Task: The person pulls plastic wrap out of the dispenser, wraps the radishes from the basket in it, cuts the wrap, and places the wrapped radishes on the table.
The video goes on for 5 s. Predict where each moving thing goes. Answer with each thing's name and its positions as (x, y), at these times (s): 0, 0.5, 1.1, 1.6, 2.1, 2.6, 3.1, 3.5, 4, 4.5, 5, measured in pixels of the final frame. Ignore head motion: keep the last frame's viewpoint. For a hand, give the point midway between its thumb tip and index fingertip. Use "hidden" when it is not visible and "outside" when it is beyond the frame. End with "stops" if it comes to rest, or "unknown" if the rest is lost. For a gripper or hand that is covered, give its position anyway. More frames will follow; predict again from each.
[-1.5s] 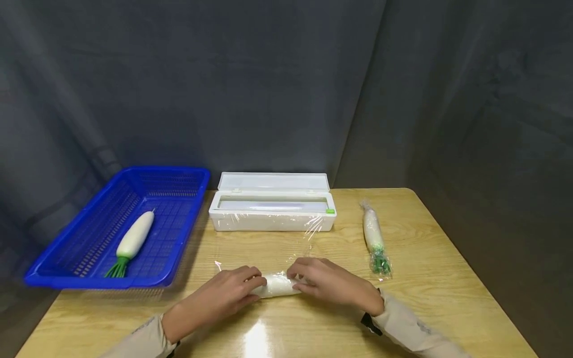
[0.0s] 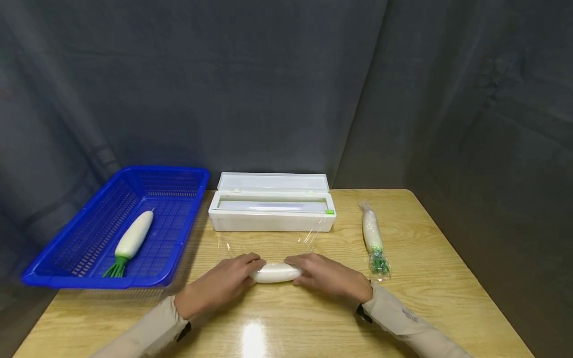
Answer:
white radish with green leaves: (271, 272) (272, 268) (272, 263) (270, 259) (272, 255) (272, 250) stops
sheet of clear plastic wrap: (271, 253) (272, 250) (271, 247) (271, 245) stops
left hand: (260, 274) (261, 268) (260, 264) (260, 258) (260, 251) (258, 249) (258, 247) (259, 246) (252, 245) (245, 243) (252, 246)
right hand: (292, 278) (295, 273) (295, 266) (294, 260) (293, 254) (295, 249) (299, 251) stops

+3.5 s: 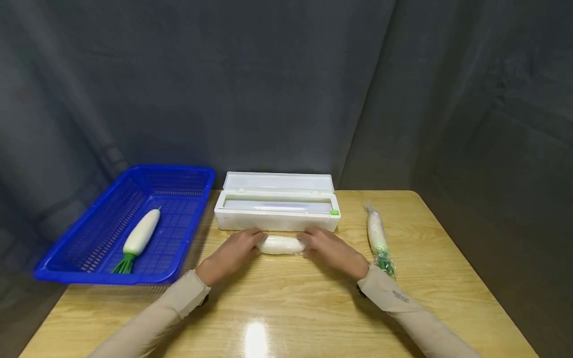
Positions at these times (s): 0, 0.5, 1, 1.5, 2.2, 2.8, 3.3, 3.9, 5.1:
sheet of clear plastic wrap: (278, 239) (277, 238) (277, 238) (279, 240) (288, 243) stops
left hand: (264, 246) (257, 244) (250, 242) (256, 246) (280, 239) (303, 226) (323, 219) (343, 214) (331, 215)
right hand: (304, 251) (309, 251) (310, 248) (307, 249) (324, 219) (332, 213) stops

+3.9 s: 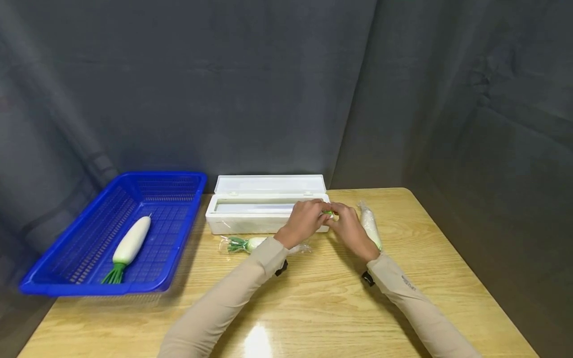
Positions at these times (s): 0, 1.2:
left hand: (335, 214) (323, 215)

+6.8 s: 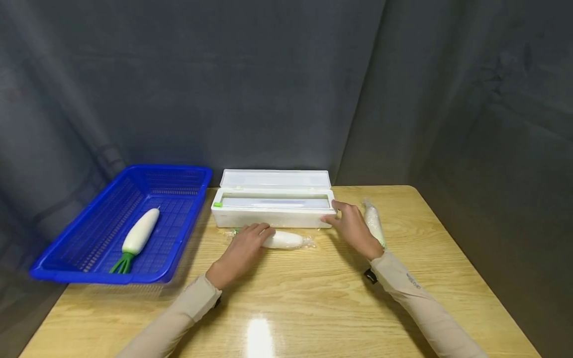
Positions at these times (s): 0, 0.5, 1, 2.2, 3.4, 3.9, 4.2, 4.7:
left hand: (269, 240) (271, 239) (272, 242) (275, 244) (275, 246) (272, 245) (273, 244) (273, 254)
right hand: (331, 211) (330, 211) (329, 212) (321, 213) (293, 247) (300, 243) (307, 247) (306, 251)

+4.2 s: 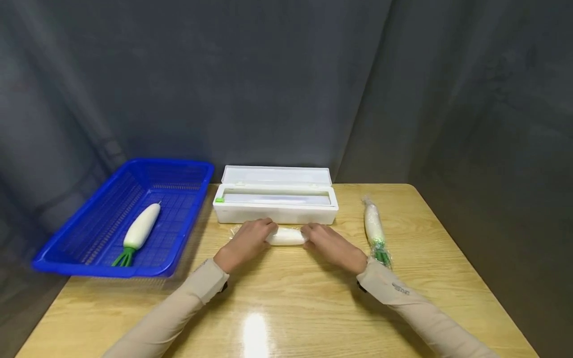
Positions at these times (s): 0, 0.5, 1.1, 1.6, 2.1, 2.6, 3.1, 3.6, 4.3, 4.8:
left hand: (274, 241) (275, 251) (269, 244) (261, 247) (257, 232) (253, 236) (256, 238) (254, 241) (253, 239) (263, 254)
right hand: (308, 244) (308, 248) (304, 244) (306, 236) (311, 244) (312, 240) (322, 239) (318, 238) (318, 241) (315, 230)

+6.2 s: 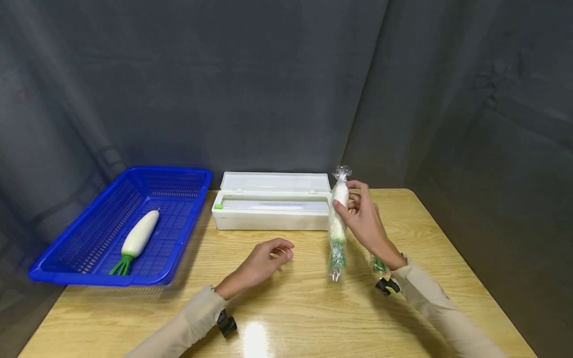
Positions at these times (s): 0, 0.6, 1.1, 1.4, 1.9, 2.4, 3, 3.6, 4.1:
white radish with green leaves: (338, 223) (377, 222) (388, 229) (390, 230) (393, 236) (393, 239) (395, 241) (398, 243) (397, 246)
sheet of clear plastic wrap: (338, 226) (377, 225) (389, 231) (391, 232) (394, 238) (394, 241) (396, 243) (399, 245) (398, 248)
left hand: (296, 253) (276, 246) (257, 229) (251, 223) (240, 212) stops
right hand: (345, 195) (378, 190) (386, 198) (388, 201) (392, 209) (391, 215) (392, 218) (394, 219) (376, 206)

